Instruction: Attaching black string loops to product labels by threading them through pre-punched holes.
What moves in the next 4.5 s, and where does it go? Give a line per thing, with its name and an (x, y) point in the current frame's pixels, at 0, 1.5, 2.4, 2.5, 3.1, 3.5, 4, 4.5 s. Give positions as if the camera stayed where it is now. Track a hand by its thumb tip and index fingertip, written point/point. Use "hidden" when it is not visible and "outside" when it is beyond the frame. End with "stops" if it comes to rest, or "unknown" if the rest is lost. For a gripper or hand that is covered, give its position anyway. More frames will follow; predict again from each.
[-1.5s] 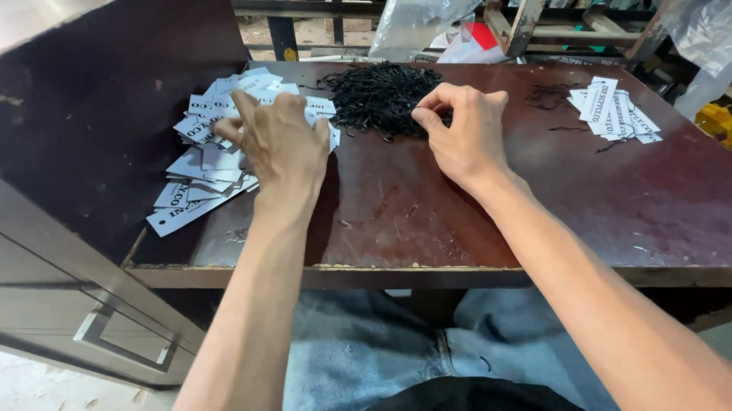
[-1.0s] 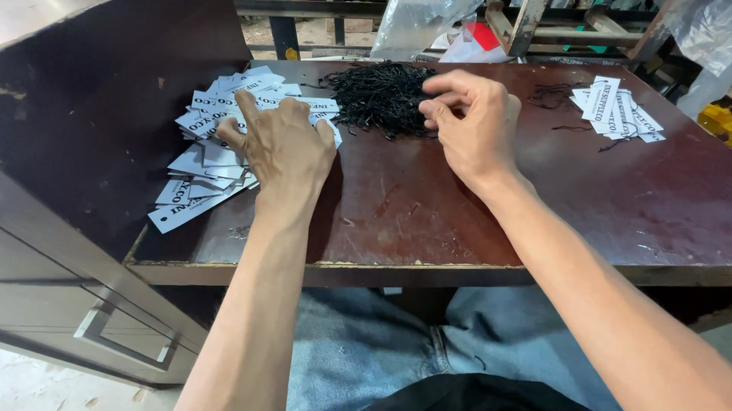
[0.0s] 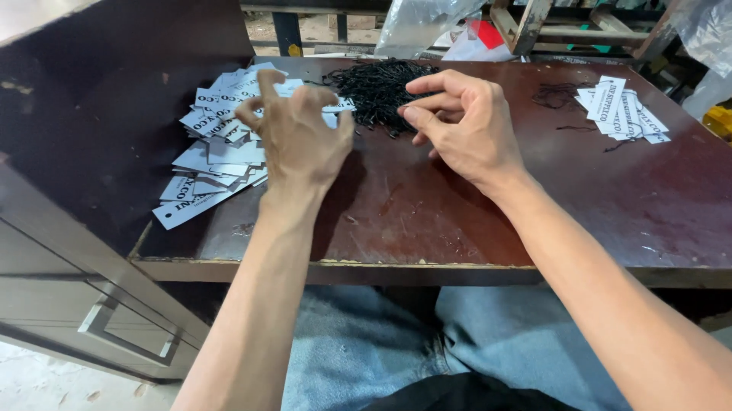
white printed label: hidden hidden (347, 81) (351, 86) (388, 106) stops
left hand: (347, 111)/(336, 104) (320, 72)/(303, 91) (352, 81)/(350, 84) (358, 84)/(356, 93) (393, 107)/(398, 105) (400, 110)/(403, 102) (398, 112)/(403, 104) (395, 114)/(399, 98)
right hand: (399, 112)/(403, 96) (409, 124)/(404, 135) (407, 113)/(405, 105) (395, 118)/(398, 108) (412, 100)/(407, 101) (409, 113)/(406, 107) (408, 117)/(405, 109) (399, 125)/(394, 109)

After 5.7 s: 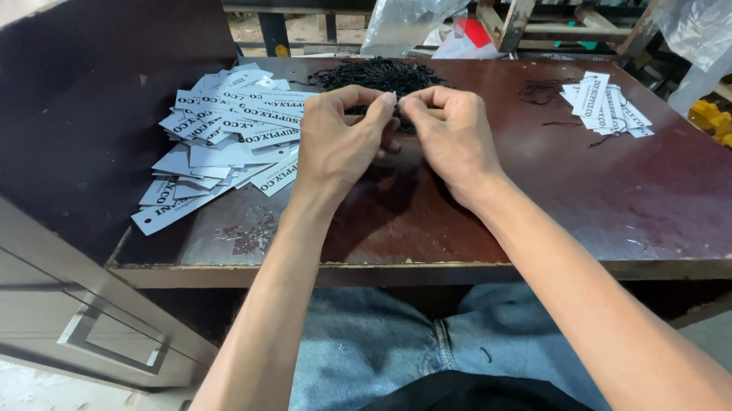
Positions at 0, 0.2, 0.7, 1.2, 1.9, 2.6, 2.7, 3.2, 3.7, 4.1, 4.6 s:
white printed label: (390, 100) (396, 103) (377, 153) (404, 169) (393, 147) (400, 134) (400, 134) (381, 138) (430, 120) (461, 99) (596, 77)
black string loop: hidden hidden (396, 113) (400, 123) (384, 115) (376, 106) (375, 105) (369, 99) (377, 65) (401, 62) (558, 53)
left hand: (390, 99)/(400, 100) (400, 100)/(402, 100) (410, 96)/(404, 105) (399, 114)/(407, 108) (378, 106)/(386, 96) (384, 102)/(383, 107) (384, 102)/(383, 107) (365, 90)/(368, 103) (299, 56)/(306, 69) (299, 54)/(312, 67) (356, 83)/(360, 99)
right hand: (396, 107)/(383, 111) (407, 102)/(395, 112) (401, 91)/(397, 113) (399, 92)/(403, 107) (395, 104)/(398, 117) (382, 105)/(377, 108) (383, 106)/(375, 110) (367, 129)/(367, 108) (424, 106)/(429, 98) (456, 89)/(467, 87) (591, 61)/(611, 64)

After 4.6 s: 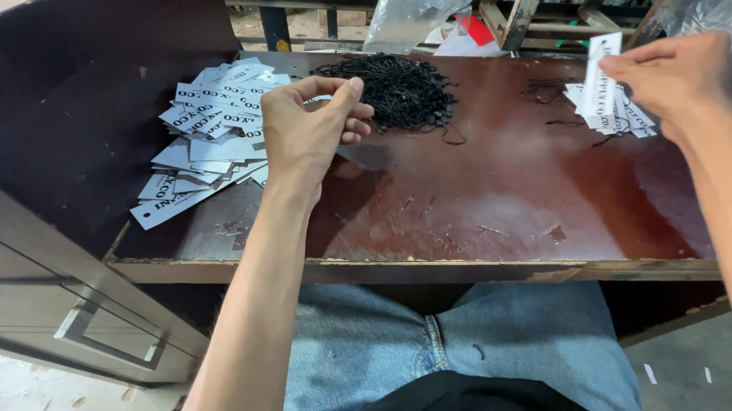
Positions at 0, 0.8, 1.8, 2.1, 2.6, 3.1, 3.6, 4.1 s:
white printed label: (600, 75) (594, 100) stops
white printed label: hidden hidden (318, 100) (327, 98) (357, 84) (387, 87) (373, 107) (387, 103)
left hand: (360, 78)/(364, 94) (358, 84)/(362, 102) (299, 134)/(311, 125) (317, 107)/(320, 127) (347, 103)/(345, 97) (372, 97)/(394, 94) (380, 112)/(392, 102) (385, 95)/(392, 98)
right hand: (595, 59)/(615, 63) (411, 113)/(414, 110) (402, 102)/(408, 111) (377, 107)/(387, 110) (387, 95)/(393, 85) (386, 90)/(413, 76) (393, 96)/(420, 79) (380, 100)/(401, 79)

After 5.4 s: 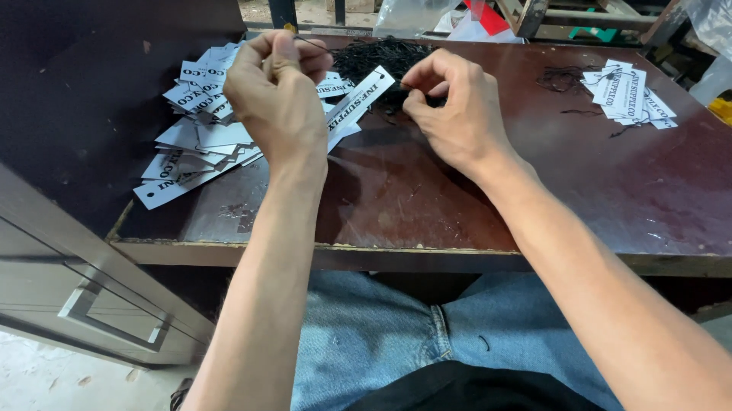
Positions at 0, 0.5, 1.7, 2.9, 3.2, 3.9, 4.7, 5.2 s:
white printed label: (356, 102) (356, 102) (361, 117) (391, 79) (395, 104) (376, 88) (485, 30) (625, 92)
black string loop: (315, 45) (292, 53) (360, 75) (373, 67) (383, 59) hidden hidden hidden
left hand: (282, 36)/(299, 39) (238, 50)/(255, 48) (345, 53)/(351, 64) (295, 41)/(304, 97) (329, 40)/(333, 76) (378, 64)/(369, 54) (337, 46)/(343, 54) (337, 51)/(344, 63)
right hand: (415, 94)/(404, 90) (406, 94)/(414, 92) (375, 116)/(366, 91) (417, 72)/(425, 52) (416, 79)/(426, 57) (379, 99)/(392, 66) (495, 68)/(504, 60) (634, 79)/(657, 95)

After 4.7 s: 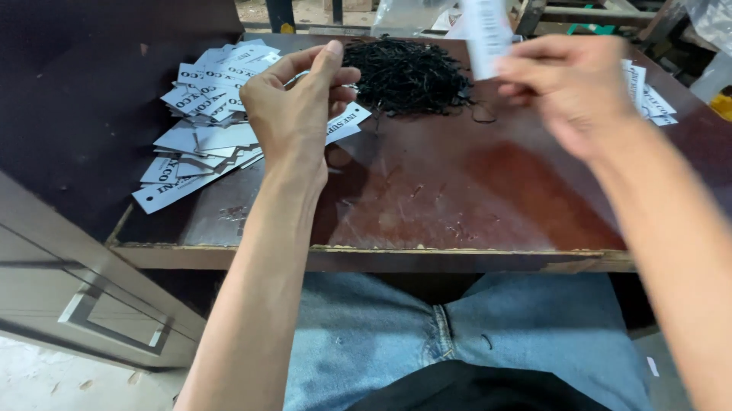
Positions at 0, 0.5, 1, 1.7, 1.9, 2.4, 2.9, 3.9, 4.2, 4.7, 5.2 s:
white printed label: (486, 29) (626, 89) (616, 91) stops
white printed label: (342, 121) (342, 121) (343, 116) (345, 111) (345, 110) (360, 95) (387, 84) (394, 78) (394, 124) (391, 130) (381, 124)
left hand: (338, 46)/(344, 54) (337, 50)/(345, 63) (342, 87)/(352, 99) (339, 103)/(333, 80) (350, 118)/(339, 96) (373, 91)/(366, 68) (398, 83)/(397, 88) (394, 93)/(408, 96) (408, 98)/(385, 60) (396, 89)/(394, 74) (374, 85)/(379, 96)
right hand: (496, 67)/(505, 58) (635, 76)/(658, 92) (410, 108)/(408, 100) (383, 111)/(378, 119) (378, 121)/(365, 125) (392, 109)/(384, 114) (399, 82)/(389, 94) (384, 80)/(390, 93) (391, 75)/(392, 86) (392, 75)/(386, 83) (388, 68)/(389, 76)

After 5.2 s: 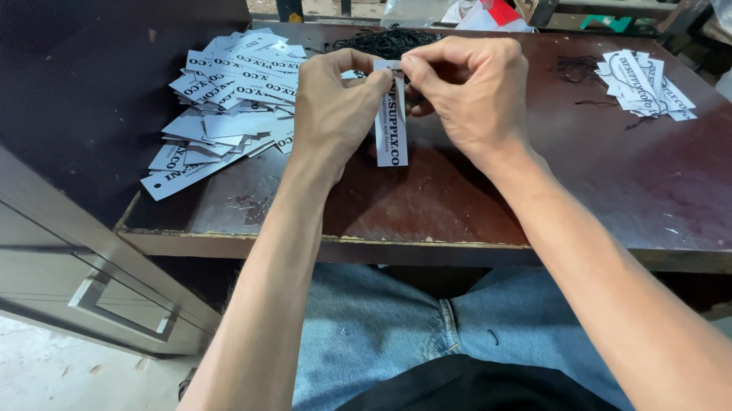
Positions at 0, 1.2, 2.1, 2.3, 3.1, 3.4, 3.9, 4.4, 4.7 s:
white printed label: (390, 114) (346, 71) (334, 75) (379, 87) (392, 118) (373, 93) (342, 69) (324, 55) (357, 62)
black string loop: (400, 72) (337, 27) (363, 36) (368, 38) (389, 78) (384, 64) (372, 55) (365, 60) (359, 45)
left hand: (382, 75)/(388, 86) (329, 21)/(345, 26) (333, 29)/(333, 35) (375, 52)/(389, 54) (392, 79)/(395, 83) (351, 59)/(356, 54) (308, 50)/(308, 40) (280, 37)/(281, 40) (321, 34)/(321, 35)
right hand: (398, 56)/(398, 65) (389, 101)/(395, 76) (423, 87)/(415, 54) (433, 75)/(417, 64) (392, 70)/(397, 80) (409, 68)/(406, 81) (435, 68)/(434, 85) (454, 81)/(446, 97) (382, 54)/(377, 70)

